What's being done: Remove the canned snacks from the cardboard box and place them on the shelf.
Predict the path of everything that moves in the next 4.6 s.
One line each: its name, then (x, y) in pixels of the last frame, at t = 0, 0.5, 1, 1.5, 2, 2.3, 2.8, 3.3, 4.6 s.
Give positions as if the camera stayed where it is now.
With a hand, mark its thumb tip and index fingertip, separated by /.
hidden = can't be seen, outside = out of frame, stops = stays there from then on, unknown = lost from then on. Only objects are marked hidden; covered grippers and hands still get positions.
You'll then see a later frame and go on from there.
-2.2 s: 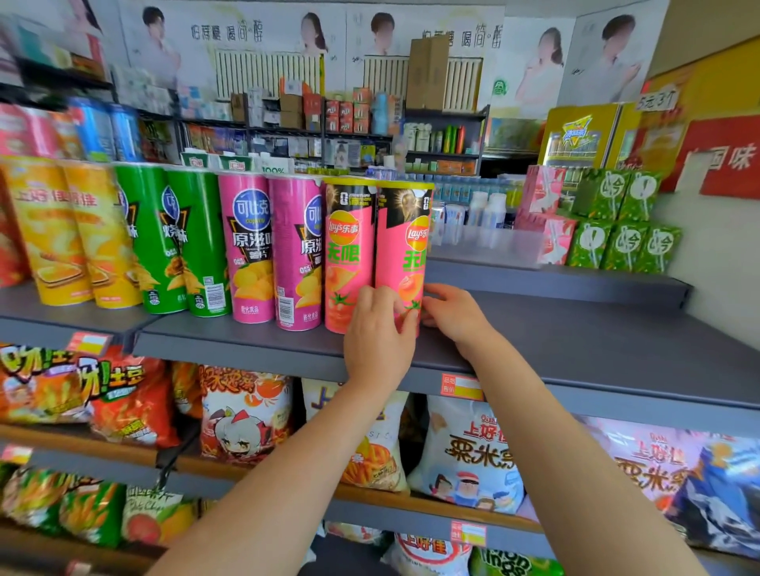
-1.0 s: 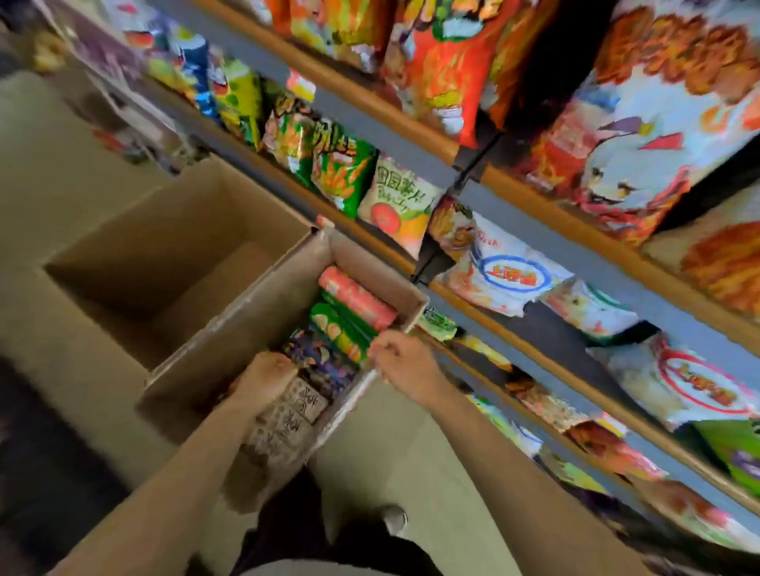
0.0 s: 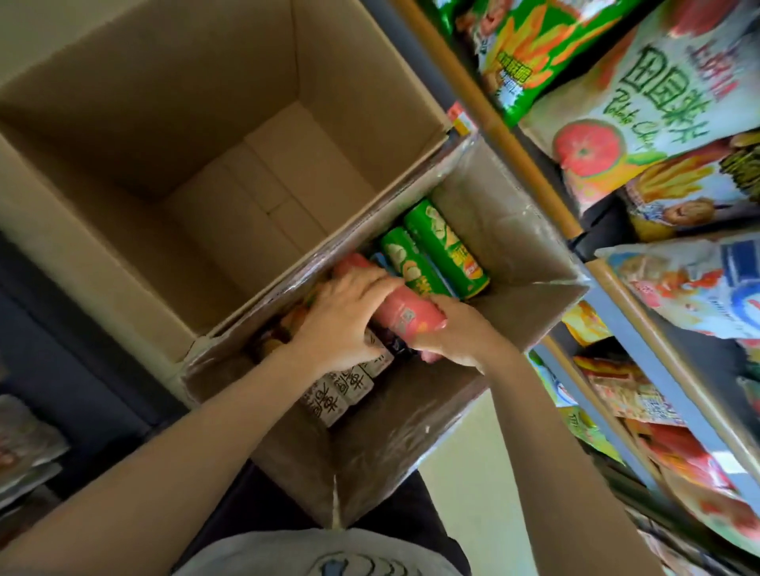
salmon-pink chip can: (392, 303) (327, 359) (342, 355) (649, 356) hidden hidden hidden hidden hidden
dark blue chip can: (392, 302) (386, 301) (415, 289) outside hidden hidden hidden hidden hidden
left hand: (385, 350)/(396, 283) (365, 336)/(344, 324) (370, 316)/(359, 324) outside unknown
right hand: (410, 345)/(417, 315) (371, 273)/(389, 275) (393, 292)/(414, 274) outside unknown

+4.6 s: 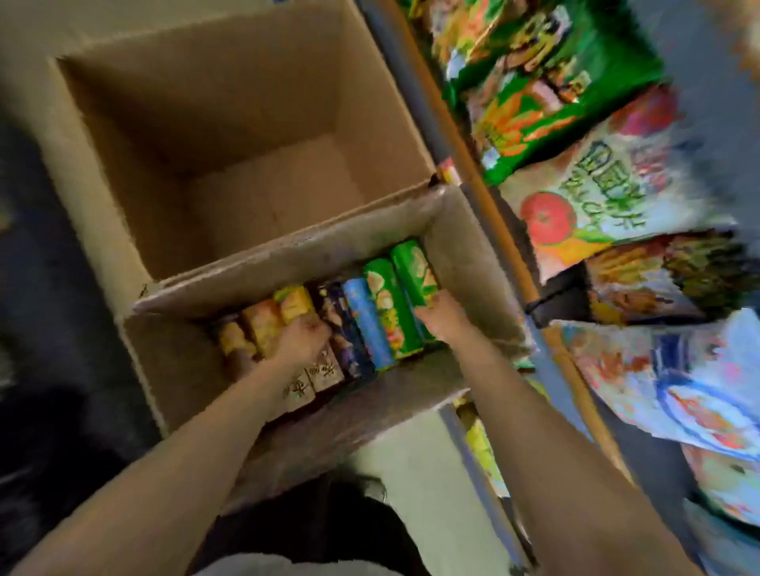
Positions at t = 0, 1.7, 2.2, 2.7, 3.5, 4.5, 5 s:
green Lay's can: (392, 308) (316, 332) outside hidden hidden hidden hidden
green Lay's can: (419, 285) (385, 306) hidden hidden hidden hidden hidden
left hand: (329, 329)/(327, 330) (347, 323)/(333, 318) unknown
right hand: (414, 309)/(426, 304) (361, 306)/(382, 303) unknown

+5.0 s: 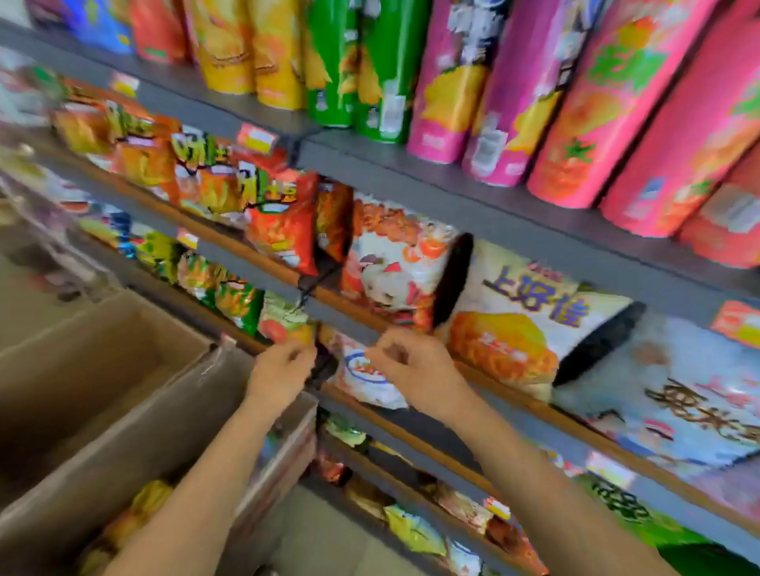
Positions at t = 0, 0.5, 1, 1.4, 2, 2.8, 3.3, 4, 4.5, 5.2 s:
light blue Lay's can: (196, 457) (196, 457) (212, 467) (176, 465) (158, 479) (252, 400) outside outside outside outside
light blue Lay's can: hidden (236, 427) (236, 427) (236, 427) (230, 447) (307, 394) outside outside outside hidden
left hand: (314, 352)/(310, 374) (167, 493)/(160, 496) (170, 510)/(176, 513) (199, 497)/(196, 467) (189, 481)/(174, 495) (268, 388)/(282, 379) outside/(695, 324) outside outside outside
right hand: (370, 350)/(386, 368) (231, 454)/(239, 465) (211, 490)/(234, 467) (214, 446)/(215, 457) (217, 461)/(228, 464) (346, 407)/(324, 359) outside outside outside outside

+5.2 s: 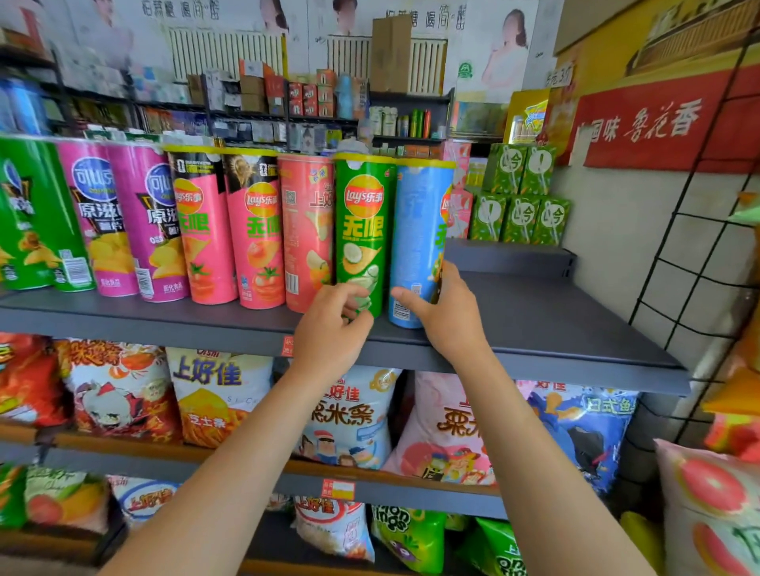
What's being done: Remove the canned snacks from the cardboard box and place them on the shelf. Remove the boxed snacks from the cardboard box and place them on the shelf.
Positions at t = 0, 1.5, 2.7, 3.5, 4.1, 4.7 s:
dark blue chip can: outside outside outside (529, 240) (467, 233) hidden
left hand: (364, 312)/(369, 292) outside outside (409, 329)/(400, 322) (411, 333)/(398, 329) (199, 494)/(205, 507)
right hand: (393, 288)/(421, 271) outside (36, 546)/outside (462, 318)/(486, 289) (443, 286)/(460, 280) (236, 463)/(232, 485)

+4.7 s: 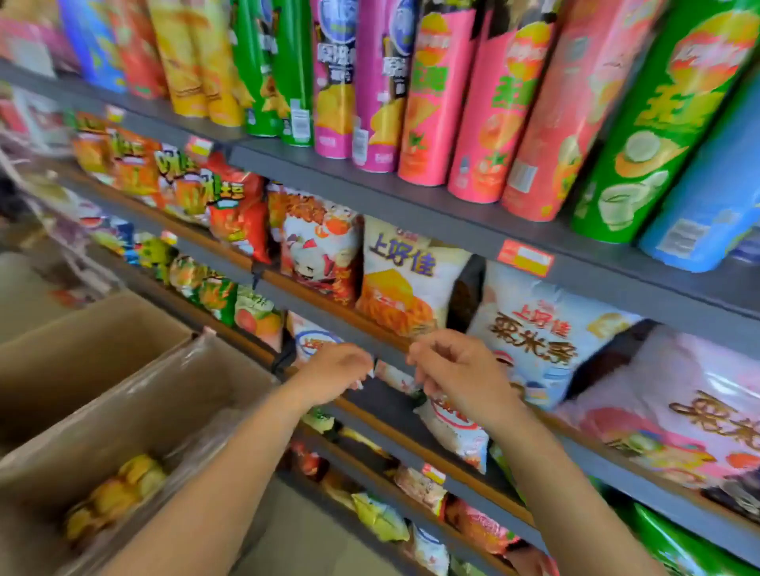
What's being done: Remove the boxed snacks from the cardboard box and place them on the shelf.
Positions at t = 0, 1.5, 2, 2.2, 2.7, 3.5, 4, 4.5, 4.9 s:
bunch of orange and yellow snack boxes: (128, 489) (154, 497) (166, 492) (168, 478) (167, 418) (499, 406) outside outside outside
left hand: (366, 361)/(370, 373) (140, 478)/(119, 518) (153, 468)/(141, 512) (153, 464)/(166, 480) (140, 400)/(152, 429) unknown
right hand: (417, 350)/(413, 370) (140, 477)/(153, 496) (147, 474)/(164, 488) (152, 461)/(164, 479) (155, 392)/(162, 412) (568, 394)/(539, 343) outside outside outside

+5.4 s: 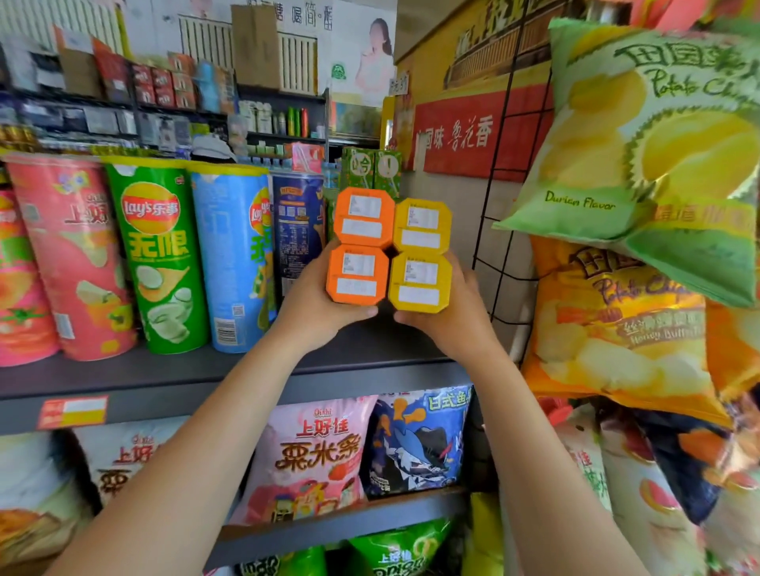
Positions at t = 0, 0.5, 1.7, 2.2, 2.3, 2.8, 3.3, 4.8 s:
bunch of orange and yellow snack boxes: (391, 252) (383, 268) (398, 236) (401, 258) (411, 258) (427, 256) (433, 255) hidden
left hand: (376, 309)/(366, 254) (364, 278)/(354, 244) (382, 256)/(365, 221) (415, 256)/(373, 227) (425, 256)/(387, 232) (443, 264)/(395, 236) (429, 261)/(381, 236) unknown
right hand: (398, 311)/(426, 245) (416, 281)/(406, 253) (416, 251)/(431, 225) (410, 245)/(432, 226) (432, 229)/(447, 225) (450, 260)/(461, 249) (439, 272)/(476, 243) outside

